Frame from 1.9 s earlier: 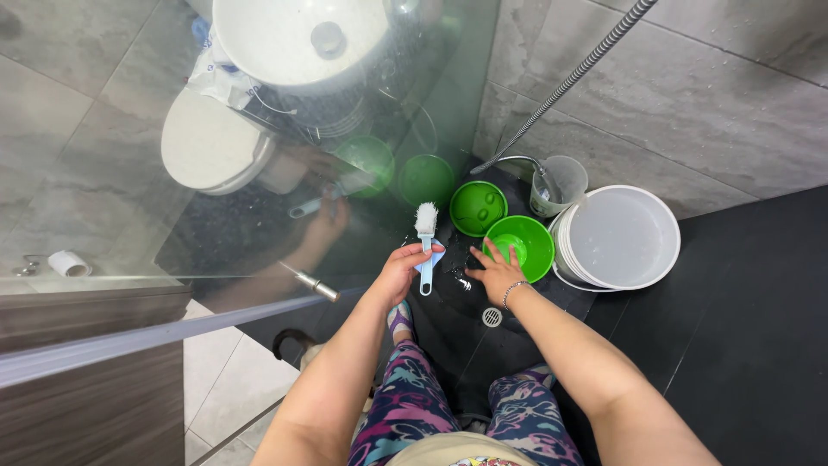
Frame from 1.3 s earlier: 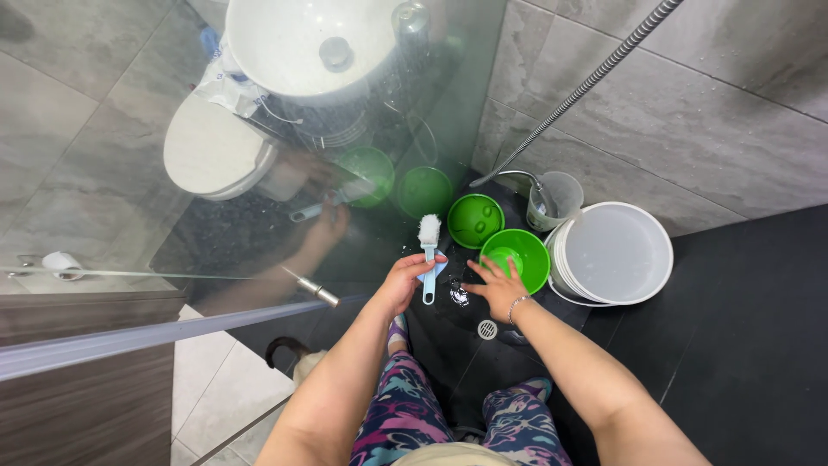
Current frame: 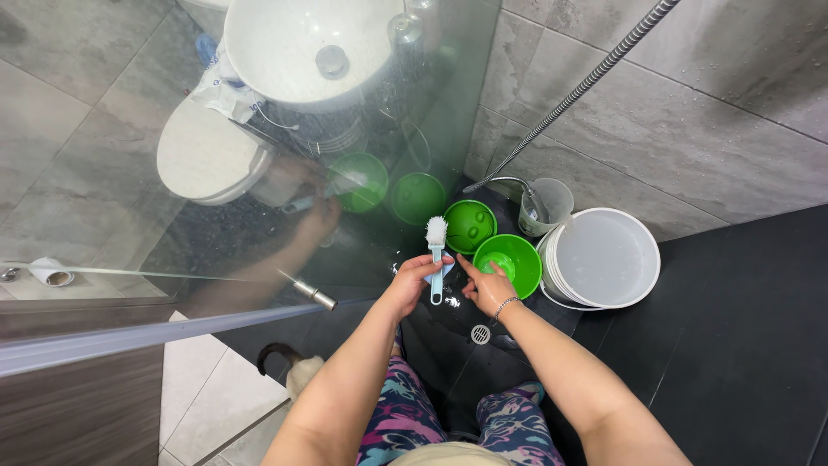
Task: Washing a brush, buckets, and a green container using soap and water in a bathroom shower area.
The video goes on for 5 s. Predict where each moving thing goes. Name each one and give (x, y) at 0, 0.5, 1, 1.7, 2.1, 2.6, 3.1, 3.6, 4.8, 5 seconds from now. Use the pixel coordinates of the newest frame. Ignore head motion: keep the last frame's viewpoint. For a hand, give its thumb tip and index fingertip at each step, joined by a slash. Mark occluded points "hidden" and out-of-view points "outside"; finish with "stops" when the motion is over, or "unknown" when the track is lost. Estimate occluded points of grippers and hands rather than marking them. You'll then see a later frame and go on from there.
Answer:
light blue scrub brush with white bristles: (436, 255) (431, 249) (428, 251) (427, 249) (426, 249) (433, 246) (433, 246) (433, 247) (496, 245) (494, 255)
blue soap bar: (441, 268) (436, 265) (432, 266) (429, 266) (428, 266) (434, 262) (437, 262) (437, 263) (461, 259) (454, 256)
left hand: (439, 262)/(450, 259) (434, 256)/(444, 253) (431, 257)/(442, 253) (431, 255)/(442, 252) (430, 254)/(441, 253) (437, 252)/(447, 249) (437, 252)/(447, 249) (437, 252)/(447, 249) (466, 250)/(466, 235) (452, 244)/(459, 233)
right hand: (464, 303)/(457, 254) (467, 299)/(459, 254) (482, 253)/(474, 244) (471, 277)/(479, 255) (470, 268)/(473, 247) (466, 311)/(449, 261) (461, 304)/(454, 260) (470, 310)/(457, 262) (495, 272)/(489, 262) (511, 274)/(505, 262)

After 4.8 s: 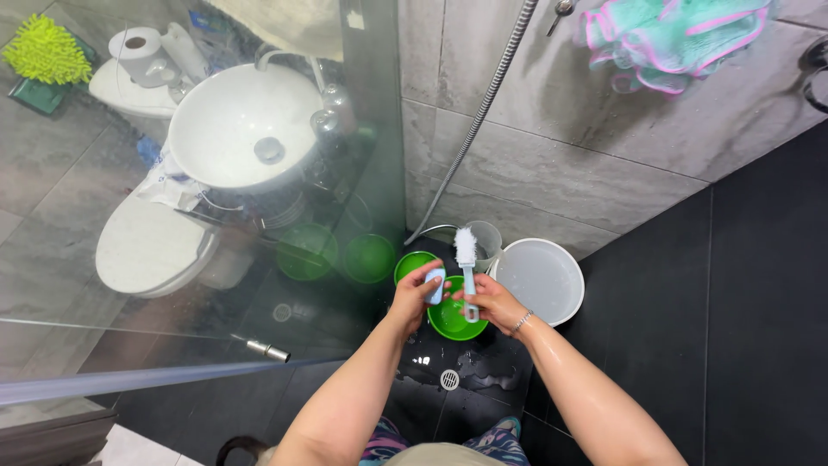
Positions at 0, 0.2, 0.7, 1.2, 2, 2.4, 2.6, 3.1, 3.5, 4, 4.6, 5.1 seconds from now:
light blue scrub brush with white bristles: (467, 271) (466, 281) (450, 286) (452, 290) (453, 284) (468, 291) (456, 283) (468, 279) (472, 282) (458, 296) (463, 288) (456, 262)
blue soap bar: (435, 285) (429, 283) (439, 284) (430, 272) (440, 278) (436, 276) (444, 281) (443, 280) (443, 280) (441, 269) (448, 282) (445, 249)
left hand: (439, 276)/(439, 262) (426, 270)/(432, 261) (418, 258)/(443, 253) (411, 251)/(436, 246) (424, 254)/(449, 247) (420, 258)/(441, 250) (426, 259)/(449, 250) (425, 259)/(448, 255) (425, 257)/(448, 257) (422, 257)/(444, 245) (432, 257)/(454, 252) (424, 236)/(455, 230)
right hand: (467, 296)/(462, 287) (483, 297)/(477, 287) (470, 297)/(459, 281) (469, 302)/(460, 287) (471, 300)/(464, 286) (481, 300)/(474, 288) (471, 296)/(464, 283) (481, 292)/(476, 281) (486, 294)/(482, 282) (474, 305)/(469, 295) (479, 298)/(474, 287) (470, 275)/(466, 264)

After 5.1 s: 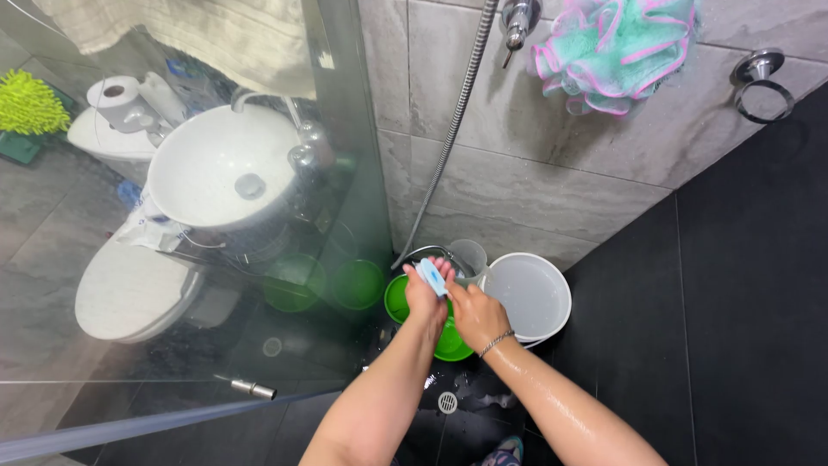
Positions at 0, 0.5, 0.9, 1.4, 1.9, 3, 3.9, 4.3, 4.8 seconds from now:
light blue scrub brush with white bristles: (439, 286) (446, 296) (445, 299) (466, 283) (465, 286) (455, 286) (451, 288) (454, 282) (449, 286)
right hand: (453, 297)/(448, 286) (462, 302)/(455, 293) (461, 306)/(454, 294) (479, 293)/(475, 283) (480, 294)/(474, 285) (468, 300)/(462, 285) stops

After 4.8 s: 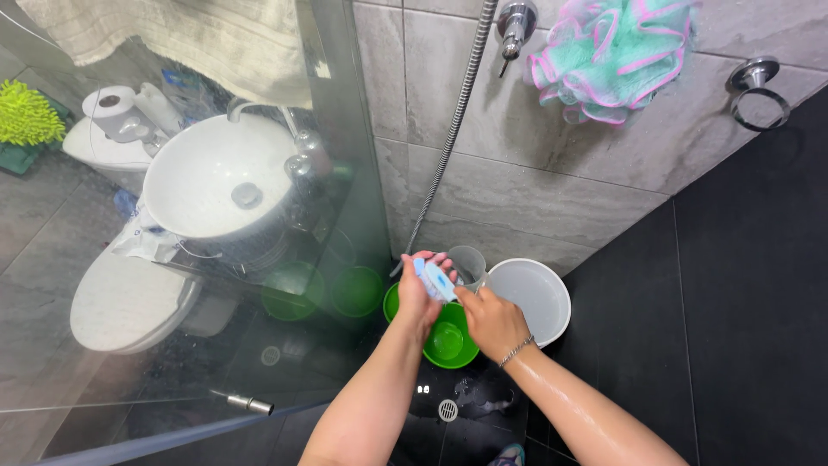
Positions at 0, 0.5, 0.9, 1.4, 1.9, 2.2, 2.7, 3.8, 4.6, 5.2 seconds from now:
light blue scrub brush with white bristles: (448, 290) (453, 295) (511, 307) (547, 358) (515, 352) (514, 353) (543, 317) (528, 284) (523, 291) (514, 297)
blue soap bar: (426, 276) (437, 283) (447, 316) (493, 345) (489, 340) (487, 338) (519, 310) (510, 290) (505, 298) (494, 297)
left hand: (408, 255)/(437, 255) (417, 259)/(439, 263) (435, 291)/(448, 299) (493, 325)/(500, 330) (487, 322)/(485, 321) (487, 322)/(491, 325) (516, 287)/(532, 291) (485, 259)/(517, 260) (485, 262)/(516, 270) (477, 266)/(503, 269)
right hand: (466, 301)/(458, 287) (470, 308)/(463, 295) (526, 320)/(521, 308) (549, 369)/(553, 358) (515, 354)/(520, 350) (515, 359)/(518, 355) (548, 328)/(548, 317) (541, 300)/(537, 289) (532, 305)/(530, 295) (530, 312)/(525, 300)

